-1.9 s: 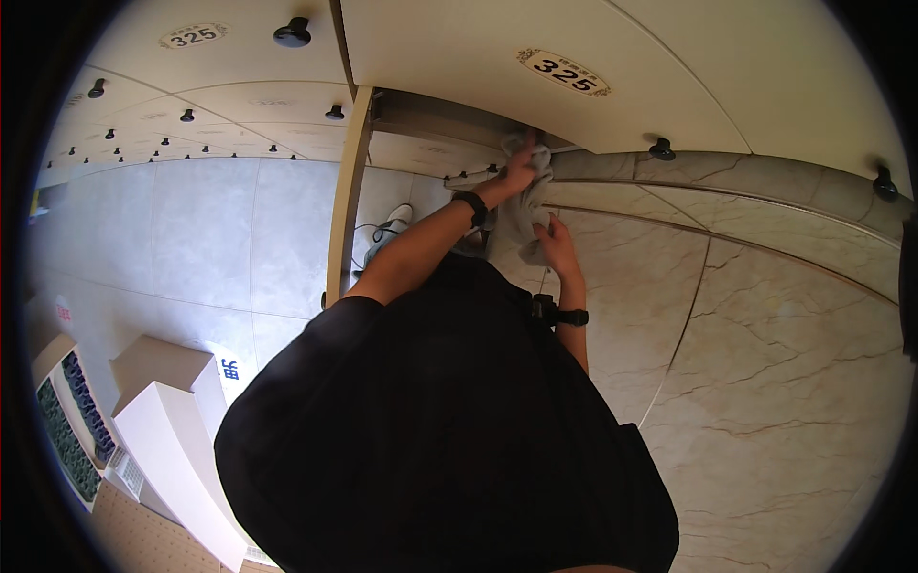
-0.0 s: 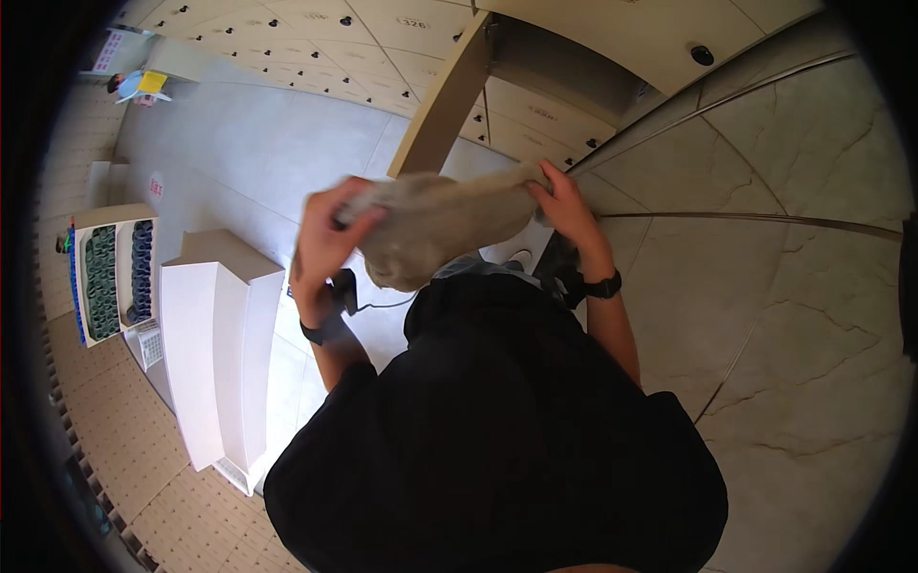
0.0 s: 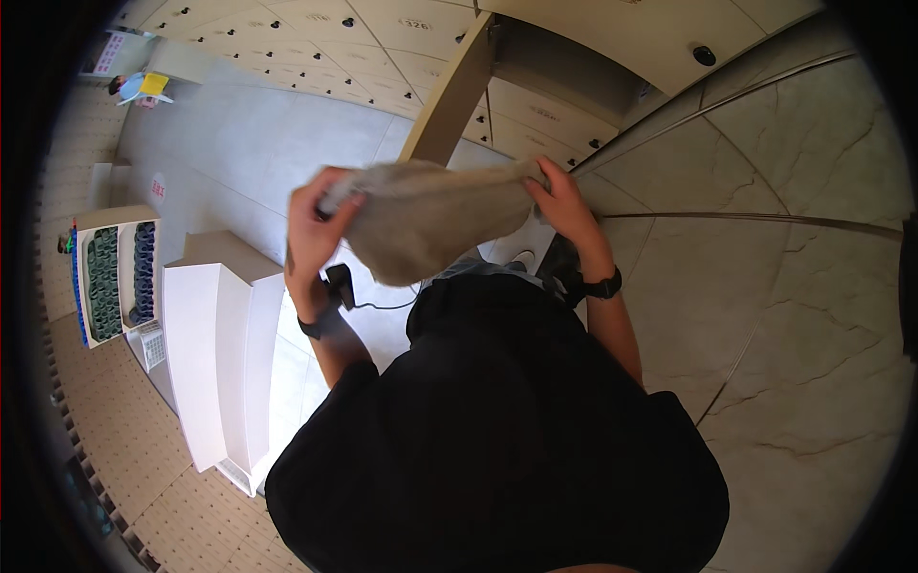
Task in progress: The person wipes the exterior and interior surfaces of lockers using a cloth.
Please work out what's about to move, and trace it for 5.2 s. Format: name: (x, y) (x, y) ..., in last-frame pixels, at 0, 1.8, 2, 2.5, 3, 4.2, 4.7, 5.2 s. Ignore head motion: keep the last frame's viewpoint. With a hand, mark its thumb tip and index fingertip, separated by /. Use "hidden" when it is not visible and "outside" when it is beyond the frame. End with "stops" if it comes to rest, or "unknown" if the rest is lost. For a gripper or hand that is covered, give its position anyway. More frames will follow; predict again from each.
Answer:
grey cleaning cloth: (430, 218) (616, 154) (607, 152) (600, 143) (496, 52) (488, 81) (451, 100) (387, 123)
beige locker door 326: (450, 97) (546, 95) (554, 90) (551, 88) hidden (561, 74) stops
beige locker door 326: (413, 27) (413, 27) (413, 27) (413, 27) (413, 27) (415, 38) (384, 56) (352, 82)
left hand: (363, 197)/(360, 182) (606, 144)/(608, 144) (613, 127)/(617, 130) (604, 118)/(610, 120) (452, 53)/(471, 29) (448, 71)/(464, 60) (405, 111)/(415, 103) (331, 157)/(341, 148)
right hand: (527, 181)/(525, 162) (635, 157)/(654, 152) (617, 179)/(628, 164) (600, 172)/(609, 155) (553, 94)/(547, 61) (524, 100)/(523, 72) (498, 97)/(489, 75) (442, 104)/(427, 89)

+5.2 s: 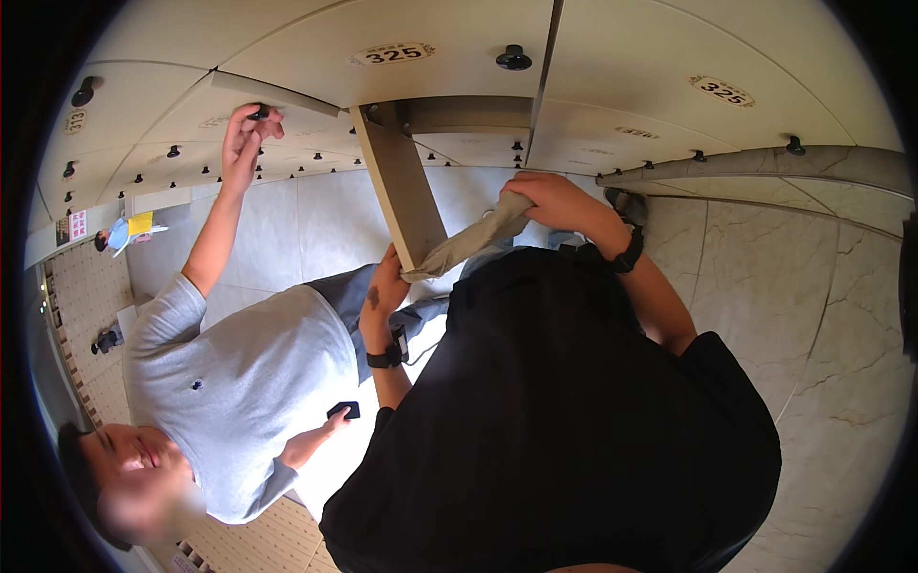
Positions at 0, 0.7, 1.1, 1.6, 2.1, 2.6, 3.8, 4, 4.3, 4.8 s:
grey cleaning cloth: (473, 239) (416, 205) (377, 192) (360, 159) (401, 154) (489, 123) (452, 121) (452, 121) (484, 125) (465, 156)
beige locker door 326: (394, 189) (378, 168) (379, 186) (359, 204) (366, 192) stops
left hand: (425, 288)/(426, 271) (405, 261)/(392, 232) (408, 256)/(397, 229) (393, 218)/(378, 198) (417, 193)/(416, 172) (474, 121)/(474, 103) (455, 139)/(449, 118) (455, 138)/(451, 117) (275, 165)/(284, 131) (443, 184)/(462, 147)
right hand: (529, 208)/(507, 195) (446, 162)/(409, 127) (379, 204)/(355, 200) (368, 179)/(350, 173) (424, 167)/(402, 159) (505, 129)/(508, 104) (471, 153)/(459, 139) (477, 154)/(465, 140) (532, 163)/(527, 151) (486, 164)/(476, 119)

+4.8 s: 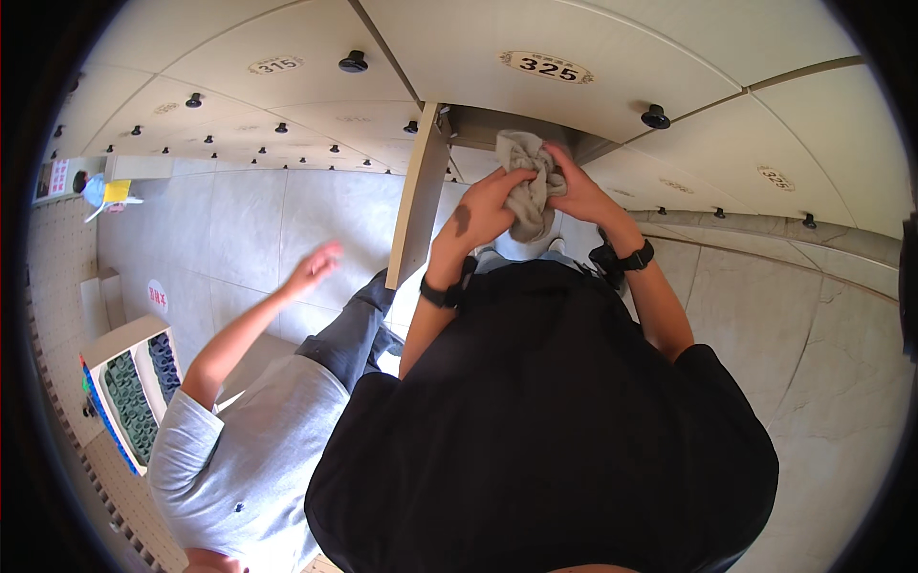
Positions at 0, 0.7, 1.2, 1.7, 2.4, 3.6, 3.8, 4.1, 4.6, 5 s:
grey cleaning cloth: (529, 183) (402, 255) (477, 257) (550, 237) (569, 202) (693, 194) (685, 168) (569, 116) (445, 135) (453, 157)
beige locker door 326: (417, 198) (427, 176) (456, 179) (479, 168) (501, 140) (513, 142) stops
left hand: (506, 207)/(533, 174) (397, 289)/(397, 268) (480, 279)/(487, 250) (520, 242)/(534, 234) (552, 190)/(560, 178) (628, 209)/(639, 188) (606, 177)/(619, 156) (498, 131)/(507, 103) (395, 147)/(401, 138) (404, 152)/(412, 144)
right hand: (545, 194)/(543, 148) (422, 265)/(396, 247) (489, 255)/(479, 247) (570, 217)/(565, 197) (619, 234)/(603, 206) (750, 228)/(766, 210) (739, 211)/(760, 193) (631, 158)/(628, 126) (478, 147)/(455, 126) (493, 176)/(474, 153)

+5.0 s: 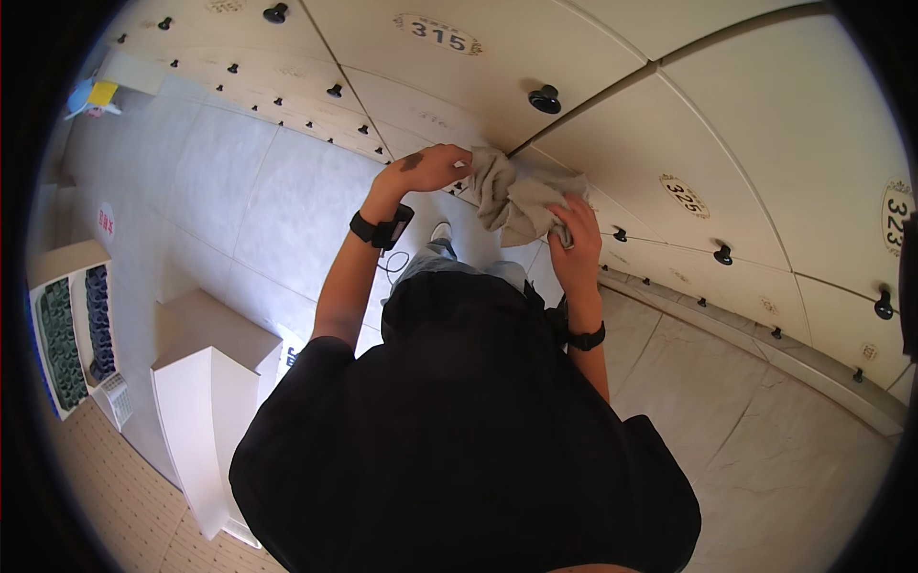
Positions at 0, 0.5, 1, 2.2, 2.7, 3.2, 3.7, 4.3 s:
grey cleaning cloth: (519, 198) (540, 241) (500, 291) (282, 217) (285, 180) (318, 108) (338, 157) (436, 136)
beige locker door 316: (427, 119) (440, 122) (417, 150) (309, 157) (295, 162) (306, 155) stops
left hand: (464, 169)/(471, 163) (473, 169)/(485, 146) (437, 195)/(453, 181) (302, 236)/(310, 219) (282, 248)/(293, 233) (334, 221)/(338, 194) (355, 177)/(347, 166) (427, 147)/(431, 133)
right hand: (556, 232)/(553, 208) (555, 262)/(563, 239) (526, 308)/(530, 288) (288, 203)/(280, 185) (300, 152)/(298, 131) (319, 119)/(322, 94) (359, 163)/(344, 159) (434, 162)/(434, 137)

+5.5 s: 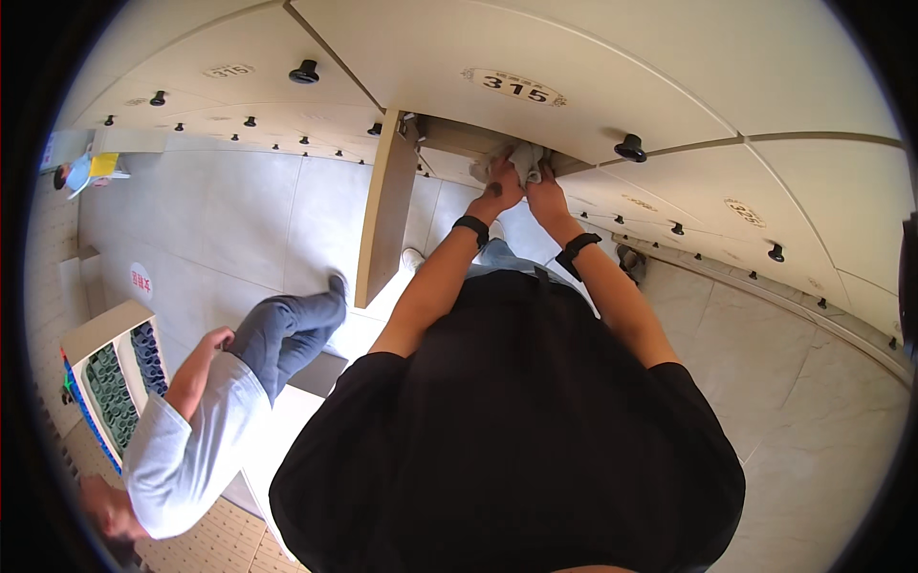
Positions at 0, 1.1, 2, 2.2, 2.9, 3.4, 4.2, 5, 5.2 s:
grey cleaning cloth: (522, 162) (350, 238) (420, 235) (442, 228) (537, 184) (532, 181) (540, 226) (673, 399) (674, 423)
beige locker door 316: (386, 208) (378, 211) (406, 182) (423, 175) (477, 152) (484, 148) (484, 148) (484, 148) hidden
left hand: (529, 182)/(529, 159) (350, 269)/(348, 245) (438, 272)/(440, 236) (460, 259)/(457, 228) (524, 168)/(526, 158) (537, 173)/(541, 164) (526, 177)/(536, 166) (664, 381)/(676, 373) (683, 396)/(696, 387)
right hand: (529, 192)/(528, 180) (353, 233)/(349, 218) (432, 278)/(426, 270) (451, 277)/(446, 270) (555, 227)/(564, 216) (543, 203)/(561, 197) (579, 277)/(577, 275) (660, 433)/(662, 429) (660, 459)/(660, 461)

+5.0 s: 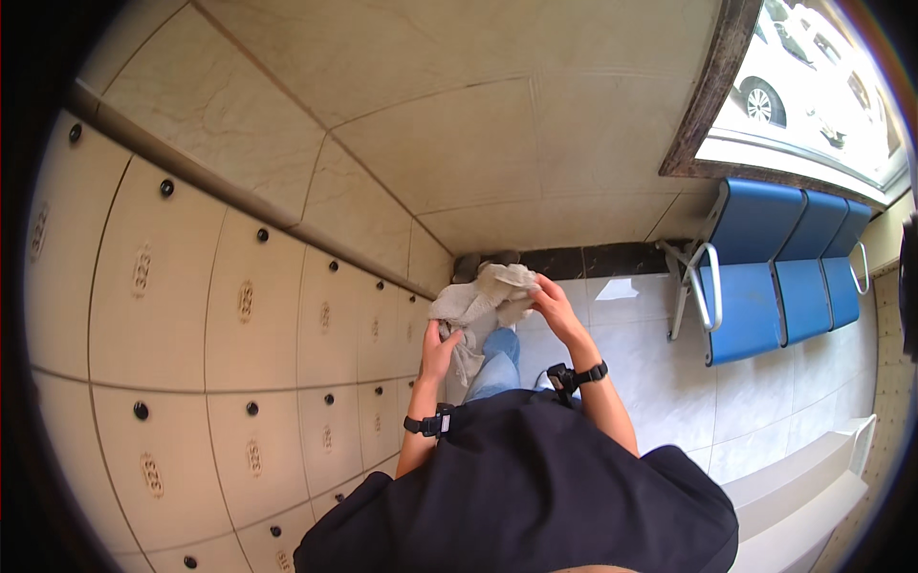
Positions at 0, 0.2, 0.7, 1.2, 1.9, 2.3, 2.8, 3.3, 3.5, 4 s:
grey cleaning cloth: (478, 304) (519, 262) (538, 64) (573, 46) (518, 72) (564, 60) (503, 38) (471, 80) (500, 52) (588, 114)
left hand: (461, 330)/(454, 309) (483, 269)/(473, 248) (511, 81)/(495, 65) (557, 37)/(545, 27) (480, 57)/(463, 54) (524, 48)/(511, 38) (449, 56)/(442, 44) (401, 82)/(385, 81) (467, 39)/(448, 28) (601, 103)/(613, 101)
right hand: (530, 290)/(525, 288) (576, 253)/(579, 250) (639, 63)/(645, 67) (582, 43)/(597, 26) (593, 77)/(580, 66) (644, 74)/(658, 58) (571, 23)/(612, 8) (521, 95)/(503, 75) (586, 67)/(569, 48) (617, 134)/(633, 132)

